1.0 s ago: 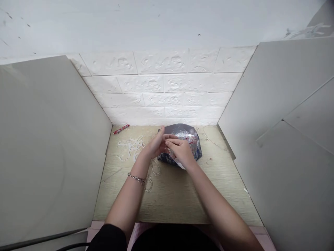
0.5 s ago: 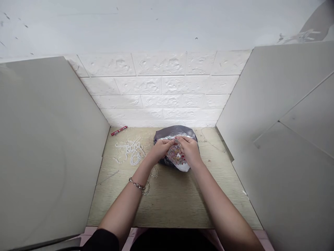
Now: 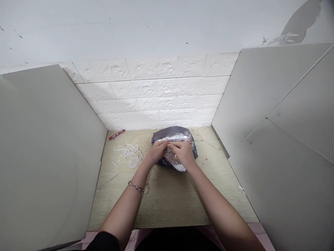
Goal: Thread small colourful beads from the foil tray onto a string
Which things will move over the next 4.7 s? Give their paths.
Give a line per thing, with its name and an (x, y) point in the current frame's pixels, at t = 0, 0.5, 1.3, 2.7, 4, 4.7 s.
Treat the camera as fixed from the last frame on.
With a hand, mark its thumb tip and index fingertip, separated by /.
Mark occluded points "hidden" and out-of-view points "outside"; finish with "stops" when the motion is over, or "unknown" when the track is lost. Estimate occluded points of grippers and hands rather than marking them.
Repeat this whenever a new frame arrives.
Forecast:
thin beading string: (153, 174) (153, 174) (151, 174) (152, 176) (172, 142) (174, 142)
left hand: (171, 140)/(167, 148) (170, 140)/(173, 141) (170, 143)/(171, 144) (169, 141)/(169, 143) (172, 144)/(171, 146) (173, 146)/(174, 145)
right hand: (169, 145)/(167, 144) (179, 137)/(178, 139) (170, 146)/(169, 149) (171, 145)/(170, 147) (180, 138)/(178, 139) (179, 138)/(174, 142)

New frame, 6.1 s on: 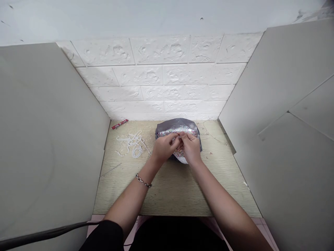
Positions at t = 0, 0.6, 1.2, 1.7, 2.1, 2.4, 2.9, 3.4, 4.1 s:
left hand: (179, 138)/(180, 139) (179, 138)/(180, 139) (179, 138)/(179, 139) (179, 138)/(180, 139) (179, 138)/(181, 141) (180, 134)/(177, 145) (177, 133)/(176, 141) (177, 132)/(176, 140) (170, 127)/(176, 134)

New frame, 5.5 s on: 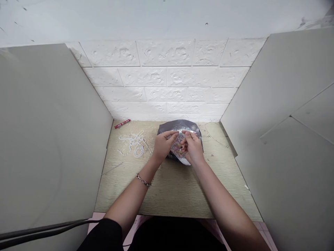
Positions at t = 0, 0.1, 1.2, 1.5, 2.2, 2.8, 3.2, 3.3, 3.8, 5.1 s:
left hand: (178, 134)/(180, 133) (179, 134)/(180, 133) (176, 133)/(177, 135) (177, 134)/(178, 135) (177, 135)/(179, 136) (178, 137)/(179, 137) (178, 136)/(181, 136) (178, 136)/(181, 136) (179, 134)/(180, 140) (182, 136)/(181, 142)
right hand: (186, 132)/(183, 133) (186, 131)/(182, 133) (181, 134)/(179, 133) (181, 135)/(179, 132) (180, 135)/(177, 132) (180, 136)/(177, 133) (180, 136)/(177, 133) (181, 137)/(177, 132) (181, 137)/(177, 131) (188, 134)/(186, 132)

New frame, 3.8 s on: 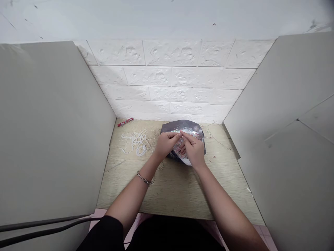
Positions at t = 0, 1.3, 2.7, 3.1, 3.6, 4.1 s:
right hand: (184, 137)/(180, 131) (191, 134)/(189, 132) (188, 140)/(189, 134) (190, 136)/(188, 132) (191, 134)/(191, 134) (190, 132)/(189, 133)

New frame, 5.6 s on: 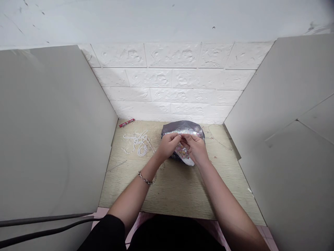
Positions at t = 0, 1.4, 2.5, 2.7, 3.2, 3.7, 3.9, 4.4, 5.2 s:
thin beading string: (182, 137) (160, 165) stops
right hand: (186, 134)/(183, 135) (183, 136)/(180, 138) (183, 136)/(180, 138) (183, 136)/(180, 138) (183, 136)/(180, 138) (183, 137)/(179, 138) (183, 137)/(179, 139) (183, 137)/(180, 143) (184, 138)/(179, 135)

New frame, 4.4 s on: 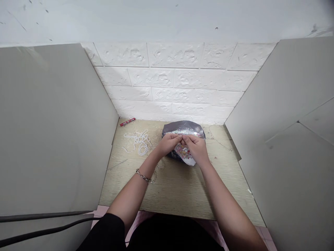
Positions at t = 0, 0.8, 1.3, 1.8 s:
right hand: (184, 137)/(181, 143) (185, 137)/(179, 135) (185, 138)/(182, 138) (184, 138)/(182, 140)

